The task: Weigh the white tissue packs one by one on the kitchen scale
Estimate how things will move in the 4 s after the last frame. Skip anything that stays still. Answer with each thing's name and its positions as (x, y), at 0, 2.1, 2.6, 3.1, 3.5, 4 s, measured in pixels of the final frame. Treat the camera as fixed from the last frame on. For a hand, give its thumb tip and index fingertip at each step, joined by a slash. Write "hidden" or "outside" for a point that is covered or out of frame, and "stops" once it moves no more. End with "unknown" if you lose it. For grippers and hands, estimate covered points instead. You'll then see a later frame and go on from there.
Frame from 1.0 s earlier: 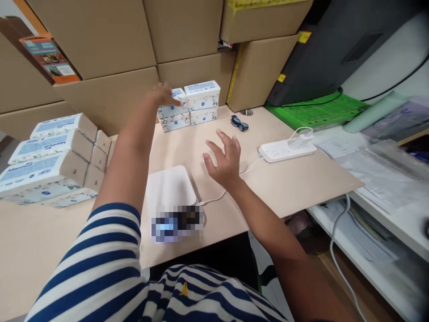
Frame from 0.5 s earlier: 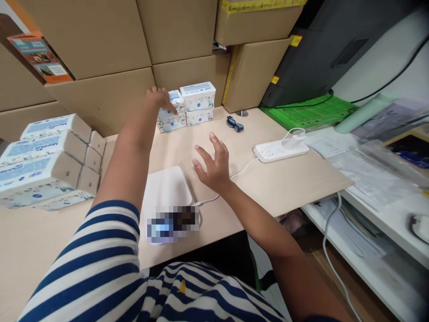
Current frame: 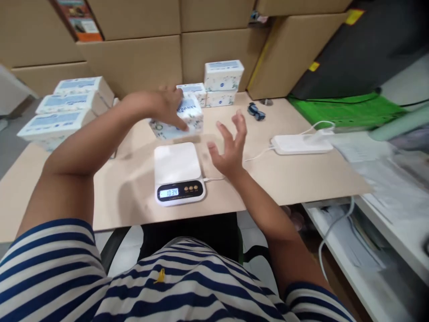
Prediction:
white tissue pack: (177, 121) (179, 157) (179, 157) (157, 133) (144, 122) (137, 118)
left hand: (186, 128)/(181, 102) (142, 160)/(146, 140) (156, 170)/(141, 138) (150, 170)/(116, 139) (153, 159)/(129, 141) (148, 158)/(133, 140)
right hand: (209, 146)/(214, 123) (217, 162)/(214, 126) (202, 163)/(211, 127) (166, 151)/(160, 123) (149, 130)/(149, 114) (143, 127)/(145, 113)

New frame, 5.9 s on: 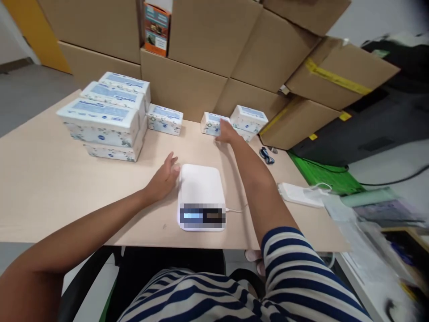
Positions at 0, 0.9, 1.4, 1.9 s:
white tissue pack: (214, 124) (206, 130) (207, 145) (209, 139)
right hand: (216, 139)/(219, 118) (209, 140)/(207, 123) (202, 153)/(210, 141) (201, 152)/(206, 119)

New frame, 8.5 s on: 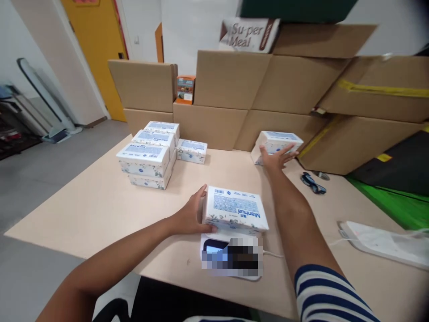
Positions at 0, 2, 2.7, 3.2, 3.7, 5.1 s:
white tissue pack: (280, 143) (280, 143) (276, 138) hidden hidden (241, 208)
left hand: (214, 235)/(205, 184) (196, 189)/(189, 174) (193, 183)/(184, 173) (192, 185)/(184, 174) (196, 185)/(188, 172) (196, 196)/(204, 179)
right hand: (258, 147)/(292, 145) (229, 131)/(244, 117) (273, 127)/(267, 130) unknown

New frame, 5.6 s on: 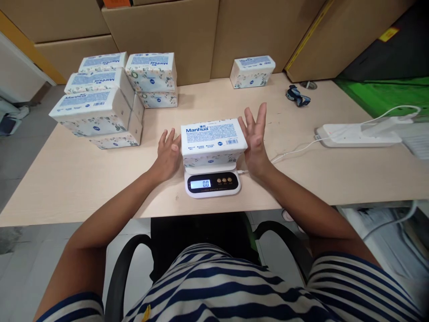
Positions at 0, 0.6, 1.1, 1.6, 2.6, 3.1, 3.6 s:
white tissue pack: (212, 144) (212, 144) (212, 144) (212, 147) (210, 138) (153, 126) (144, 120)
right hand: (258, 144)/(263, 100) (264, 132)/(265, 96) (263, 133)/(268, 98) (220, 164)/(240, 108) (216, 160)/(230, 118) (169, 130)/(170, 112) (167, 123)/(165, 108)

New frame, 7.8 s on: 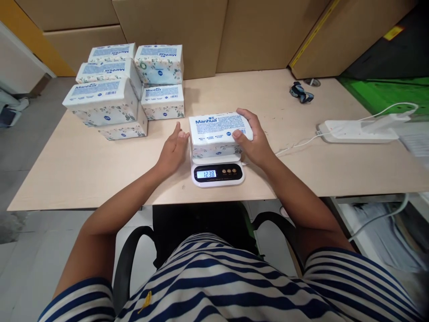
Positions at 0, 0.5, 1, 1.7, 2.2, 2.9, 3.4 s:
white tissue pack: (220, 134) (221, 134) (221, 134) (221, 134) (218, 119) (157, 89) (159, 89)
left hand: (184, 130)/(192, 134) (179, 122)/(189, 146) (172, 116)/(182, 142) (172, 119)/(180, 143) (165, 119)/(180, 133) stops
right hand: (232, 134)/(233, 110) (257, 122)/(252, 94) (264, 120)/(261, 90) (257, 135)/(253, 91) (225, 117)/(226, 91) (161, 91)/(170, 64) (163, 99)/(168, 73)

